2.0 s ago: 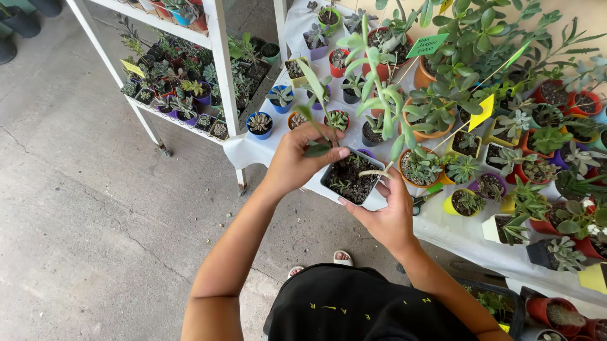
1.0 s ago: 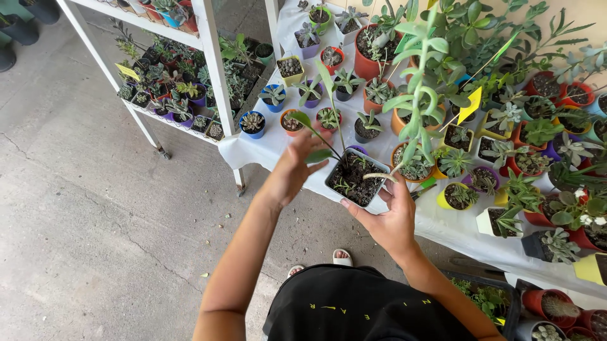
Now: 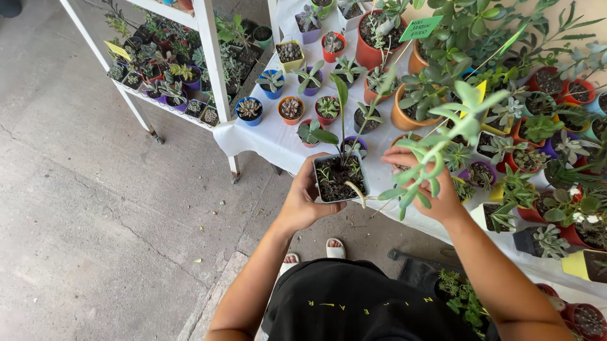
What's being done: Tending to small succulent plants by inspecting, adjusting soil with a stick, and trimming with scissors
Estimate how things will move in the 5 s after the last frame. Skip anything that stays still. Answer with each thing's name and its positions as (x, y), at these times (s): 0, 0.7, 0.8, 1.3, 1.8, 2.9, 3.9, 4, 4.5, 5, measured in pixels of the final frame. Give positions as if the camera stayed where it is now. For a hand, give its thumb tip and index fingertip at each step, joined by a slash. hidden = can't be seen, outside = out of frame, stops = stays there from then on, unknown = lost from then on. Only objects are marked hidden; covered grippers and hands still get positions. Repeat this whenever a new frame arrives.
square gray pot with tall succulent: (340, 178) (346, 186) (346, 186) (342, 187) (347, 194) (349, 195) (368, 186) stops
left hand: (346, 208)/(333, 159) (355, 211)/(337, 166) (356, 210)/(337, 166) (355, 210)/(332, 167) (356, 210)/(341, 180) (358, 213)/(342, 184) (370, 205)/(347, 180) (373, 204)/(349, 179) (378, 208)/(352, 177) (377, 201)/(357, 170)
right hand: (397, 176)/(390, 152) (360, 182)/(342, 174) (361, 182)/(340, 173) (357, 185)/(336, 178) (358, 189)/(343, 183) (359, 190)/(351, 173) (375, 203)/(369, 166) (374, 203)/(372, 169) (376, 197)/(377, 173) (375, 192)/(368, 171)

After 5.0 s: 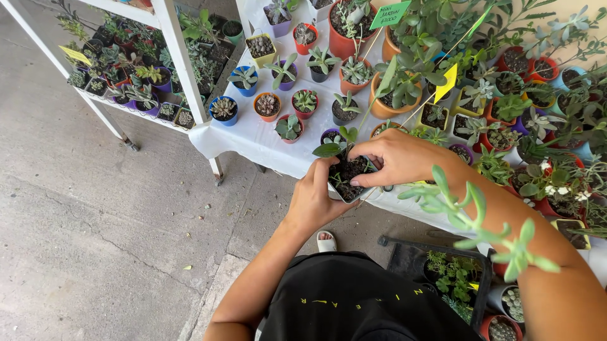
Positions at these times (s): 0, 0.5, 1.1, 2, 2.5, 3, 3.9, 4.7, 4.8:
left hand: (358, 192)/(336, 163) (355, 192)/(337, 159) (354, 193)/(336, 162) (353, 196)/(337, 159) (355, 199)/(337, 168) (351, 194)/(334, 166) (347, 201)/(318, 163) (351, 203)/(323, 164) (351, 203)/(324, 164)
right hand: (355, 183)/(347, 163) (352, 175)/(345, 165) (352, 178)/(341, 166) (353, 183)/(340, 160) (351, 186)/(337, 169) (363, 161)/(365, 149) (339, 162)/(340, 161) stops

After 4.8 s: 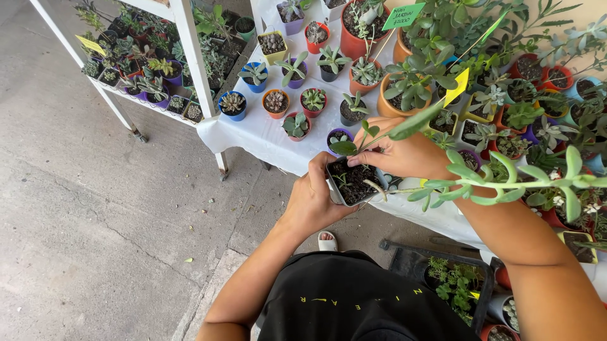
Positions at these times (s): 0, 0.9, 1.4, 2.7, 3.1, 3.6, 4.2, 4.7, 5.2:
square gray pot with tall succulent: (354, 179) (353, 176) (349, 171) (360, 166) (361, 167) (359, 166) (362, 165) (373, 162) (398, 160)
left hand: (357, 201)/(331, 161) (355, 199)/(330, 159) (356, 193)/(322, 154) (362, 190)/(344, 134) (366, 191)/(351, 136) (365, 191)/(348, 139) (366, 190)/(349, 138) (359, 182)/(360, 134) (384, 138)/(383, 113)
right hand: (348, 160)/(351, 157) (345, 153)/(348, 153) (382, 143)/(372, 132) (385, 174)/(389, 152) (386, 162)/(392, 148) (387, 165)/(391, 156) (367, 199)/(375, 144) (359, 194)/(382, 144) (398, 186)/(397, 133)

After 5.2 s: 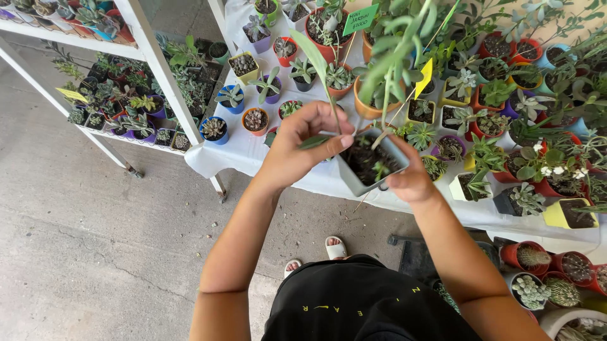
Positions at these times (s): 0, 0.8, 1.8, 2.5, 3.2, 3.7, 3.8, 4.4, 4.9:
square gray pot with tall succulent: (371, 161) (405, 141) (339, 170) (312, 189) (313, 178) (329, 169) (330, 170) (328, 173) (326, 176)
green price sign on wooden stick: (363, 200) (363, 200) (393, 170) (379, 167) (377, 178) (517, 151) (506, 146) (413, 164) (417, 214)
left hand: (351, 144)/(346, 120) (410, 137)/(416, 88) (351, 198)/(339, 158) (324, 210)/(312, 179) (328, 203)/(312, 169) (337, 198)/(317, 157) (341, 197)/(320, 157) (341, 195)/(315, 157) (334, 194)/(309, 162)
right hand: (377, 186)/(369, 134) (433, 139)/(395, 93) (372, 170)/(373, 181) (342, 172)/(339, 171) (349, 189)/(346, 191) (383, 187)/(387, 179) (363, 179)/(357, 175) (344, 188)/(334, 186) (341, 193)/(340, 200)

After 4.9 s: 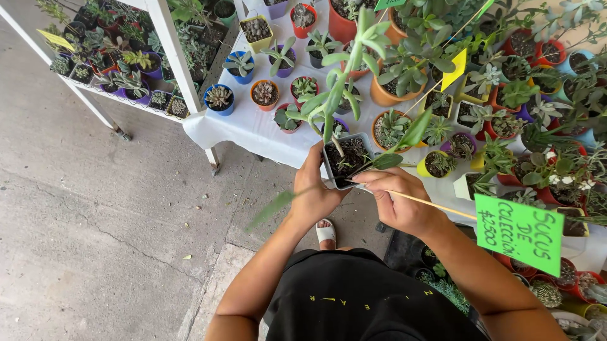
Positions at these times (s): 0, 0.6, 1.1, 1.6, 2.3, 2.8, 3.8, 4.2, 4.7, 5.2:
green price sign on wooden stick: (465, 215) (455, 189) (461, 224) (464, 201) (431, 233) (446, 261) (513, 214) (521, 216) (491, 185) (435, 199)
left hand: (354, 181)/(331, 144) (353, 184)/(330, 144) (355, 185)/(331, 147) (354, 183)/(331, 146) (356, 188)/(333, 148) (356, 189)/(335, 149) (360, 188)/(334, 146) stops
right hand: (369, 182)/(368, 190) (366, 181)/(365, 188) (368, 182)/(365, 192) (366, 180)/(364, 184) (360, 191)/(360, 201) (365, 191)/(369, 203) (386, 179)/(390, 187) (388, 183)/(391, 191) (381, 188)/(381, 191) (369, 188)/(367, 196)

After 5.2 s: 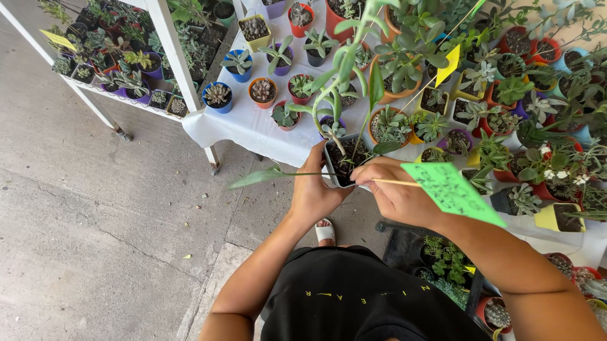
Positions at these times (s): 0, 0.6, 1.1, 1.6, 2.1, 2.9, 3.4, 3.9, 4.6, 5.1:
green price sign on wooden stick: (427, 187) (441, 173) (429, 179) (447, 166) (452, 168) (449, 172) (466, 155) (412, 218) (351, 260) (329, 248)
left hand: (358, 181)/(334, 141) (353, 180)/(330, 140) (356, 180)/(331, 143) (354, 181)/(329, 142) (354, 180)/(328, 141) (349, 176)/(322, 141) (351, 175)/(325, 139) (349, 178)/(322, 142) (346, 179)/(326, 145) (341, 177)/(322, 143)
right hand: (362, 177)/(361, 185) (354, 176)/(355, 183) (360, 171)/(361, 181) (368, 169)/(370, 179) (372, 169)/(373, 181) (360, 168)/(362, 180) (365, 166)/(365, 176) (361, 172)/(353, 186) (348, 192)/(350, 195) (340, 192)/(343, 192)

